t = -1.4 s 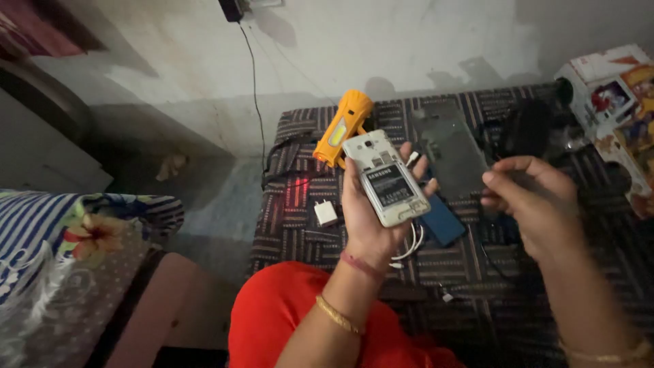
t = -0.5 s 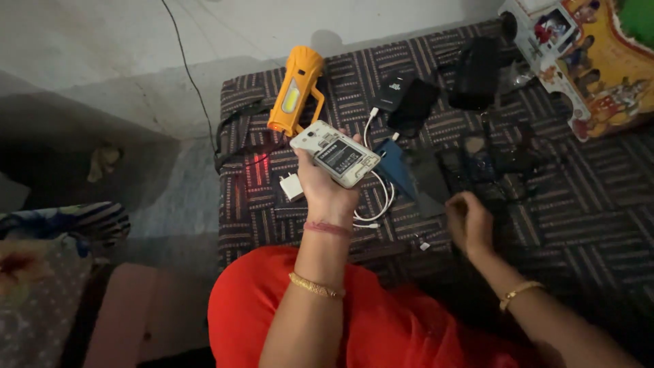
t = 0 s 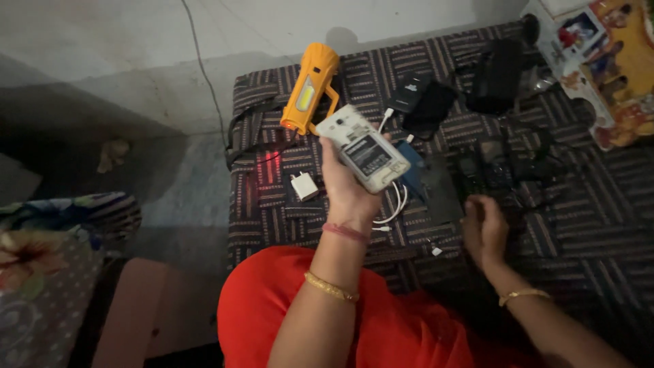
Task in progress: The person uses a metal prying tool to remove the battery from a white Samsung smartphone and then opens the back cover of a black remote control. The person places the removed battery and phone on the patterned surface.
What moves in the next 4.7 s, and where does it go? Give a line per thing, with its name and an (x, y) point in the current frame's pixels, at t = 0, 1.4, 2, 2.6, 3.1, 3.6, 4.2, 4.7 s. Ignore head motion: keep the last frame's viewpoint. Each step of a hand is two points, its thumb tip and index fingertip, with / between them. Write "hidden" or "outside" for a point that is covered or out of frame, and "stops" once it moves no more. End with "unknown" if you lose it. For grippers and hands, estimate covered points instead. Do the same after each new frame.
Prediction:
white Samsung smartphone: (363, 148) (413, 155) (431, 154) (432, 150) (446, 152) (444, 152) (451, 150) (449, 149)
long metal tweezers: hidden (510, 152) (521, 126) (526, 138) (510, 121) (511, 121) (524, 129) (534, 130)
Samsung phone battery: (367, 155) (415, 165) (430, 175) (431, 172) (441, 180) stops
left hand: (323, 143)/(355, 123) (379, 140)/(421, 127) (394, 135)/(447, 128) (396, 137)/(441, 134) (414, 142)/(452, 130) (411, 145)/(453, 143) (421, 140)/(460, 138) (420, 136)/(462, 140)
right hand: (469, 203)/(471, 199) (454, 151)/(441, 134) (474, 135)/(468, 132) (465, 150)/(466, 141) (477, 132)/(465, 136) (478, 135)/(465, 142) (486, 140)/(471, 143) (477, 145)/(470, 144)

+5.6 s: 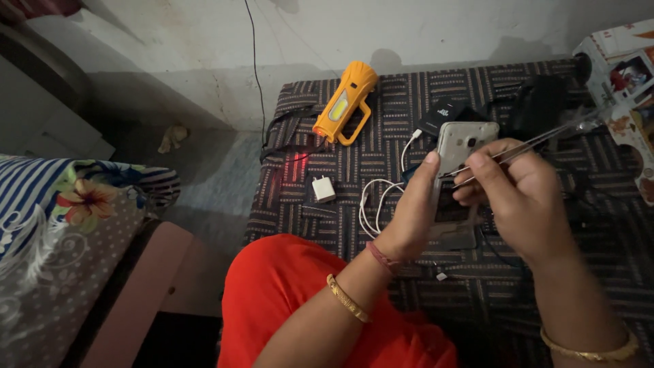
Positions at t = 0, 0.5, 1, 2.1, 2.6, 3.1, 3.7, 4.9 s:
white Samsung smartphone: (460, 173) (457, 158) (419, 155) (418, 159) (418, 158) (416, 157) (399, 161) (406, 150)
long metal tweezers: (521, 146) (480, 163) (523, 166) (490, 181) (491, 180) (488, 186) (429, 251) (496, 161)
Samsung phone battery: (451, 200) (436, 184) (421, 168) (421, 171) (421, 170) (420, 169) (404, 168) (409, 162)
left hand: (432, 151)/(475, 167) (425, 132)/(467, 165) (379, 129)/(437, 118) (379, 136)/(433, 123) (379, 135)/(436, 121) (378, 134)/(432, 118) (361, 148)/(402, 126) (364, 131)/(417, 115)
right hand: (478, 156)/(471, 164) (442, 195)/(434, 204) (465, 177)/(464, 166) (438, 192)/(428, 183) (436, 191)/(428, 181) (428, 197)/(422, 184) (390, 218)/(396, 210) (461, 169)/(464, 166)

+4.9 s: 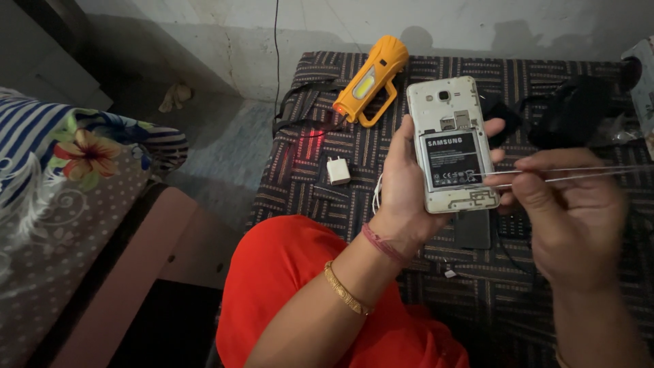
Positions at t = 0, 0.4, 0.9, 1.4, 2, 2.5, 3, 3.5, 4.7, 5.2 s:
white Samsung smartphone: (452, 145) (446, 146) (440, 150) (440, 144) (443, 143) (436, 147) (441, 145) (443, 146) (442, 153) (443, 152)
long metal tweezers: (567, 174) (567, 198) (519, 259) (566, 170) (573, 183) (534, 255) (555, 189) (552, 201) (545, 192) (545, 205)
Samsung phone battery: (453, 159) (448, 160) (442, 159) (441, 154) (444, 156) (438, 156) (443, 156) (447, 159) stops
left hand: (406, 117)/(472, 107) (401, 122)/(467, 106) (397, 131)/(455, 110) (397, 120)/(451, 100) (396, 117)/(461, 99) (395, 125)/(449, 103) (394, 119)/(453, 101) (398, 119)/(463, 103) (397, 129)/(456, 113) (396, 126)/(462, 114)
right hand: (521, 177)/(523, 173) (496, 187)/(504, 180) (474, 201)/(472, 208) (541, 166)/(537, 163) (515, 179)/(521, 175) (480, 204)/(490, 202) (521, 186)/(523, 174) (490, 192)/(498, 184) (538, 185)/(494, 169) (493, 195)/(476, 181)

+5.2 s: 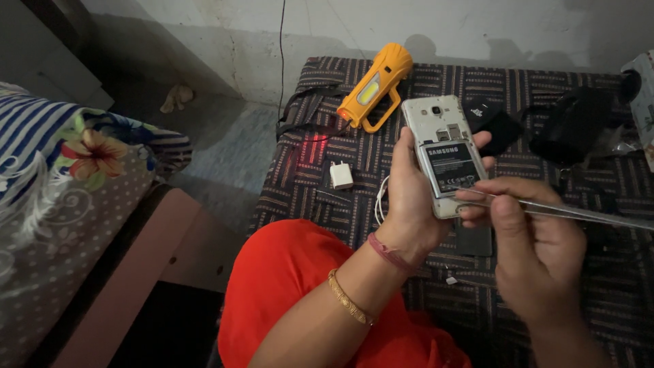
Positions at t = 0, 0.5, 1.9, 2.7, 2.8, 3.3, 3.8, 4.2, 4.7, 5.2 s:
white Samsung smartphone: (448, 156) (442, 154) (452, 154) (444, 160) (446, 161) (452, 168) (451, 182) (467, 183) (507, 185) (536, 224)
long metal tweezers: (552, 210) (472, 270) (552, 227) (469, 282) (472, 285) (476, 260) (461, 221) (458, 227) (610, 312) outside
Samsung phone battery: (453, 168) (446, 163) (457, 169) (447, 169) (448, 170) (454, 177) (453, 188) (466, 192) (504, 200) (526, 247)
left hand: (402, 130)/(468, 119) (399, 132)/(454, 114) (407, 129)/(468, 115) (402, 135)/(459, 121) (402, 135)/(462, 122) (411, 144)/(470, 133) (416, 164)/(464, 159) (436, 156)/(490, 158) (471, 140)/(550, 148) (496, 168)/(594, 198)
right hand: (500, 199)/(482, 185) (437, 234)/(444, 223) (482, 214)/(483, 200) (427, 245)/(435, 229) (428, 243)/(436, 229) (452, 229)/(447, 220) (456, 226)/(449, 214) (452, 232)/(451, 224) (568, 261)/(574, 248) outside

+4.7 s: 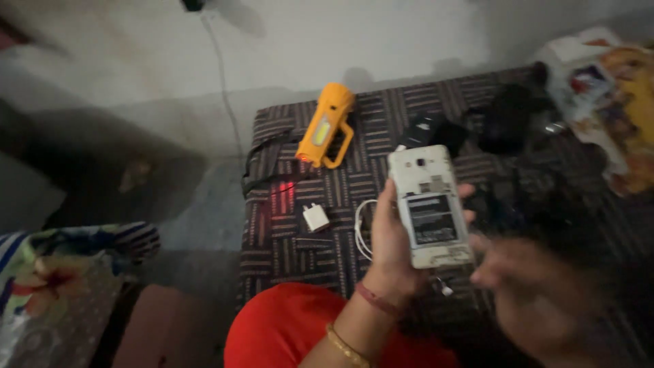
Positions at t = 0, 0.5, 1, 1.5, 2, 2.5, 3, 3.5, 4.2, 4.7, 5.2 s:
white Samsung smartphone: (429, 206) (453, 240) (460, 259) (468, 255) (467, 249) (467, 248) (467, 249) (466, 248) stops
long metal tweezers: (531, 296) (629, 203) (623, 243) (628, 250) (610, 237) (598, 233) (597, 229) (595, 227) (596, 228) (591, 231) (588, 268)
Samsung phone battery: (432, 220) (453, 262) (462, 286) (468, 282) (468, 273) (467, 269) (469, 270) (469, 267) (470, 272) (466, 270) (458, 265)
left hand: (389, 177)/(448, 167) (406, 204)/(484, 206) (410, 222)/(490, 235) (419, 221)/(496, 236) (421, 213)/(499, 227) (421, 213)/(496, 228) (422, 212)/(497, 228) (423, 213)/(493, 224) (427, 218)/(484, 229) stops
right hand: (489, 261)/(489, 250) (576, 217)/(535, 215) (591, 243)/(557, 240) (585, 247)/(556, 244) (573, 232)/(545, 233) (565, 230)/(541, 229) (565, 224)/(542, 224) (567, 223)/(543, 225) (565, 224)/(540, 226) (518, 247)/(527, 223) (524, 250)/(509, 225)

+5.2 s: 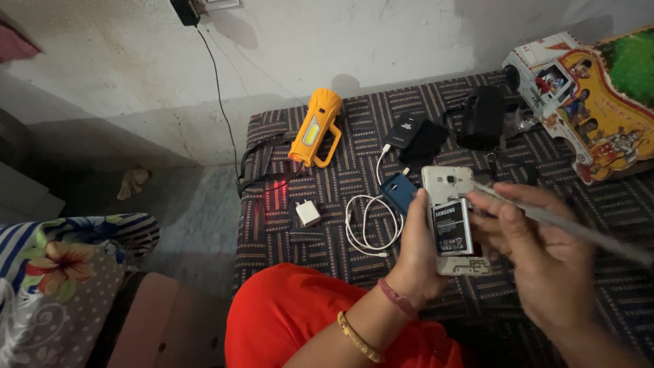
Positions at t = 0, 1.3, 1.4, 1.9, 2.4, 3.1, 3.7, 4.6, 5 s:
white Samsung smartphone: (455, 220) (450, 212) (451, 213) (452, 218) (426, 206) (407, 229) (402, 244) (406, 252) (409, 257)
long metal tweezers: (562, 223) (519, 244) (517, 248) (497, 280) (591, 226) (517, 245) (497, 256) (490, 250) (528, 244)
Samsung phone battery: (452, 227) (455, 225) (455, 226) (442, 231) (509, 197) (482, 244) (472, 255) stops
left hand: (421, 193)/(475, 204) (419, 186)/(467, 195) (418, 184)/(469, 193) (427, 189)/(467, 210) (398, 178)/(441, 185) (401, 212)/(403, 207) (400, 229)/(397, 223) (399, 224)/(388, 215) (402, 223)/(388, 213)
right hand: (509, 209)/(497, 191) (476, 225)/(484, 221) (474, 228)/(484, 227) (468, 258)/(479, 266) (531, 200)/(553, 202) (491, 242)/(496, 239) (479, 254)/(479, 251) (481, 254)/(480, 246) (511, 244)/(508, 235)

